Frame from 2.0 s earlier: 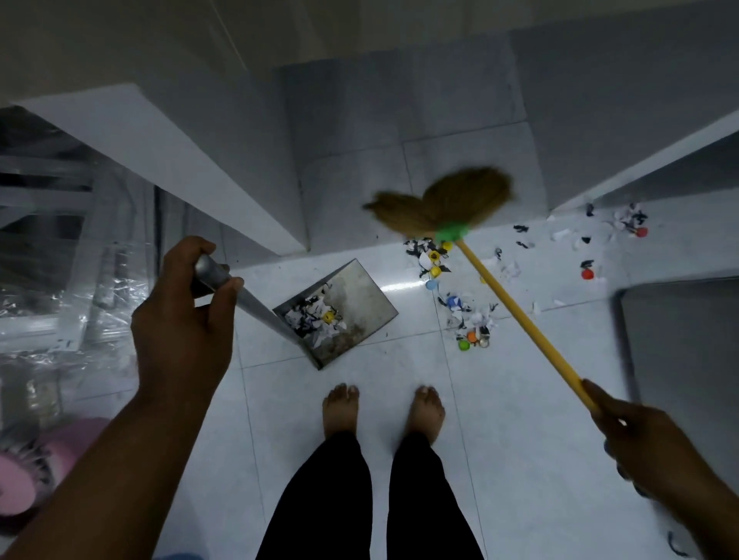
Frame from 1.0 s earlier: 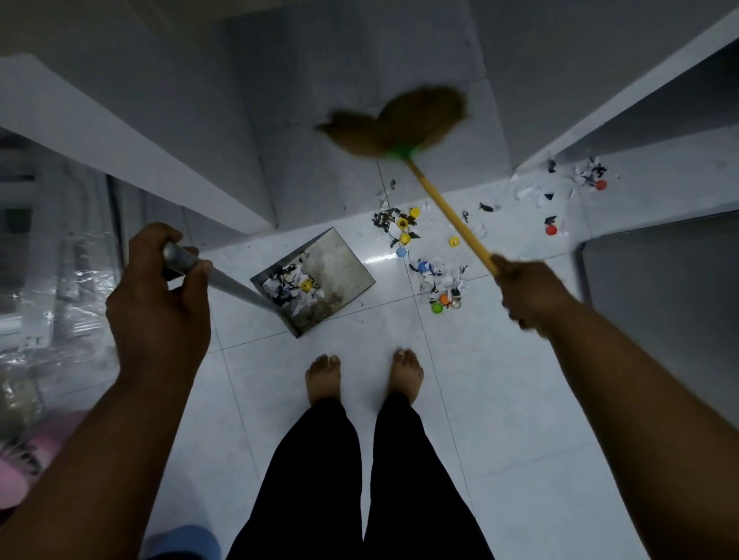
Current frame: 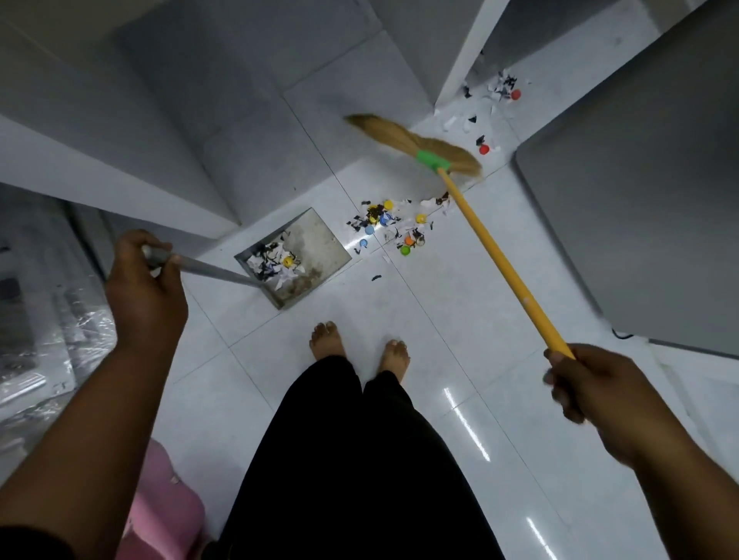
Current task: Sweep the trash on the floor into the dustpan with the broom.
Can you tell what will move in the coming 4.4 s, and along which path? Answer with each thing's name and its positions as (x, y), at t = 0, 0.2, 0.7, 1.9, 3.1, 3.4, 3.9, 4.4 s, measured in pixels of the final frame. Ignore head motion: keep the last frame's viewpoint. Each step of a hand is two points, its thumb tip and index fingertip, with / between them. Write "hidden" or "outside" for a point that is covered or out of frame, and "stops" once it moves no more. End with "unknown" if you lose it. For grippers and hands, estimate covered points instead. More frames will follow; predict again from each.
straw broom with yellow handle: (460, 199) (480, 207) (384, 258) (368, 272) (318, 260) (348, 238) (296, 300) (339, 327)
long-handled metal dustpan: (291, 257) (307, 256) (319, 253) (318, 266) (276, 277) (265, 290) (255, 316) (214, 347)
pile of paper scraps and multicolored bottle caps: (393, 224) (393, 224) (399, 250) (346, 267) (285, 295) stops
left hand: (171, 256)/(163, 240) (189, 243)/(185, 229) (215, 216)/(222, 196) (207, 245)/(212, 225) (156, 273)/(146, 256) (131, 303)/(115, 291) (130, 317)/(118, 303) (93, 345)/(76, 339)
right hand: (551, 356)/(543, 368) (547, 333)/(539, 341) (487, 394)/(482, 408) (511, 435)/(491, 426) (541, 426)/(513, 395) (515, 372)/(496, 369) (490, 433)/(464, 424) (452, 490)/(453, 525)

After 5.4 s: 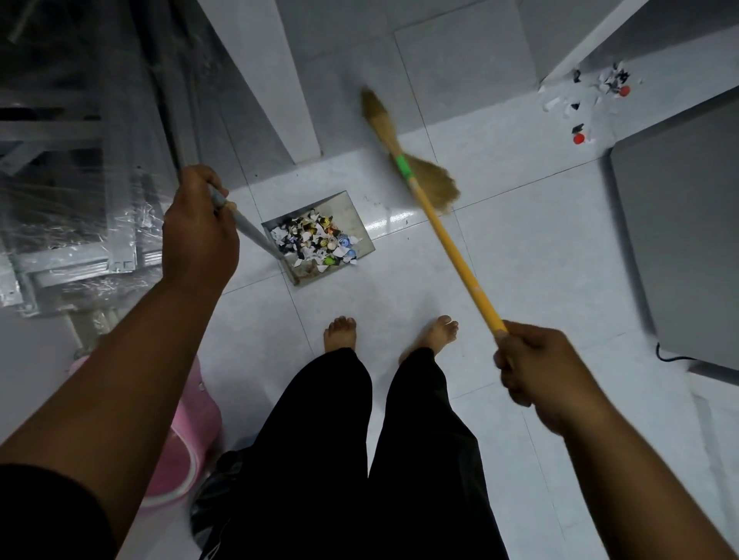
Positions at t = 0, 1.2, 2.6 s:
straw broom with yellow handle: (425, 203) (446, 141) (410, 290)
long-handled metal dustpan: (318, 238) (267, 248) (261, 268)
left hand: (225, 201)/(227, 183) (147, 239)/(144, 218) (144, 264)/(140, 242)
right hand: (497, 338)/(486, 348) (496, 242)/(503, 218) (655, 442)/(559, 397)

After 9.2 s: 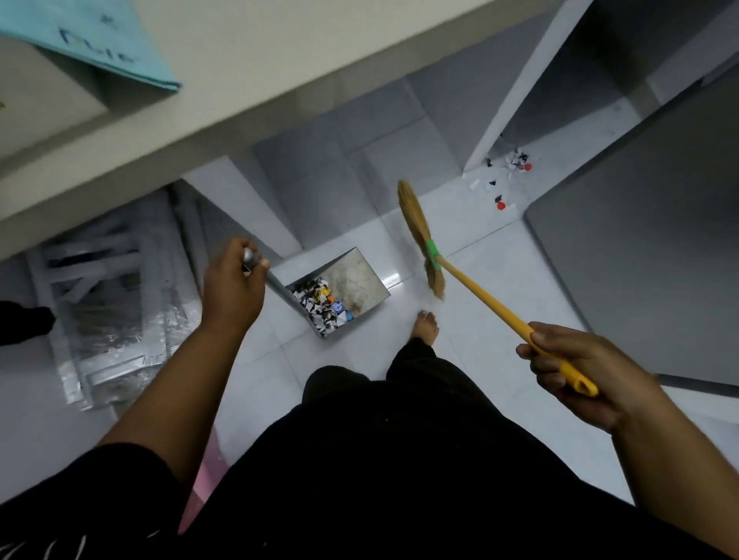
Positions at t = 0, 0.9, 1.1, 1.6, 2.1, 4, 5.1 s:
straw broom with yellow handle: (462, 277) (558, 168) (565, 146) (641, 73) outside (626, 88) outside
long-handled metal dustpan: (337, 292) (461, 131) (466, 120) (515, 95) (558, 92) (543, 94) (541, 91)
pile of paper scraps and multicolored bottle caps: (327, 307) (411, 197) (415, 190) (445, 175) (478, 172) stops
left hand: (263, 258)/(255, 248) (419, 111)/(421, 99) (430, 95)/(431, 87) (475, 84)/(479, 71) (519, 95)/(522, 84) (509, 113)/(509, 106) (503, 118)/(511, 98)
right hand: (528, 334)/(514, 327) (631, 246)/(623, 237) (629, 217)/(625, 213) (675, 143)/(672, 141) (682, 47)/(683, 38) (568, 150)/(568, 162) (674, 23)/(677, 14)

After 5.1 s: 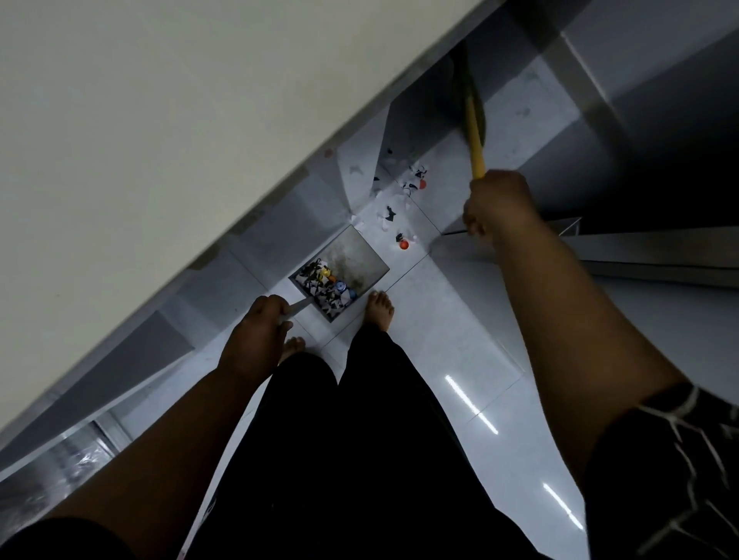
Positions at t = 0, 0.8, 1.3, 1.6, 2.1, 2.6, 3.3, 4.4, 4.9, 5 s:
straw broom with yellow handle: (472, 121) (421, 236) (392, 311) (370, 335) (345, 376) (397, 418) (520, 555) (411, 477) (389, 446) (378, 441)
long-handled metal dustpan: (338, 271) (334, 288) (272, 334) (232, 350) (220, 365) (241, 382) (297, 412) (280, 432) (247, 410) (239, 407)
pile of paper scraps and multicolored bottle caps: (330, 289) (330, 289) (284, 323) (251, 333) (242, 343) (253, 360) (287, 383) (272, 415) (241, 405) (235, 405)
pile of paper scraps and red bottle caps: (404, 196) (395, 222) (385, 257) (369, 266) (358, 284) (367, 282) stops
left hand: (292, 334)/(288, 318) (274, 325)/(272, 322) (203, 366)/(199, 364) (175, 372)/(173, 368) (157, 384)/(158, 378) (171, 401)/(172, 393) (219, 422)/(225, 416) (198, 430)/(200, 425) (163, 413)/(170, 406) (156, 406)/(167, 401)
right hand: (479, 183)/(475, 186) (453, 315)/(454, 308) (428, 386)/(423, 376) (404, 416)/(406, 391) (378, 478)/(387, 444) outside/(439, 524) outside outside (393, 498)/(390, 504) (383, 503)/(372, 501)

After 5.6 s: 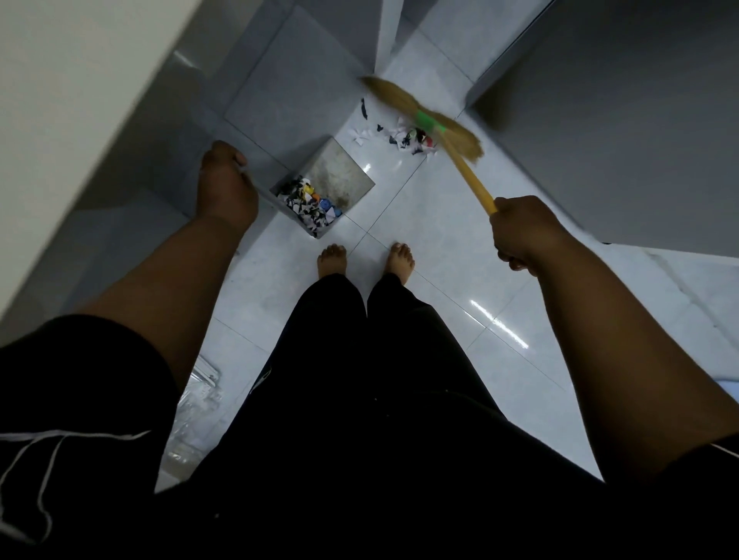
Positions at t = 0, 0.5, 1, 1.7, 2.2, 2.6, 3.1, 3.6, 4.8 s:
straw broom with yellow handle: (450, 150) (415, 163) (457, 166) (335, 183) (355, 177) (312, 200) (322, 169) (289, 210) (349, 323)
long-handled metal dustpan: (322, 187) (319, 194) (313, 196) (305, 201) (288, 216) (284, 224) (260, 249) (261, 263) (272, 337)
pile of paper scraps and red bottle caps: (403, 137) (415, 145) (404, 143) (312, 188) (284, 233) stops
left hand: (234, 175)/(240, 161) (235, 183)/(244, 167) (226, 191)/(233, 177) (215, 198)/(225, 183) (201, 228)/(207, 214) (196, 238)/(201, 236) (176, 291)/(178, 275) (174, 310)/(174, 295) (171, 383)/(174, 368)
right hand: (505, 222)/(488, 219) (502, 230)/(498, 211) (502, 241)/(492, 238) (498, 268)/(475, 246) (448, 246)/(436, 226) (486, 264)/(461, 242) (410, 224)/(397, 216) (452, 235)/(438, 212) (466, 415)/(455, 417)

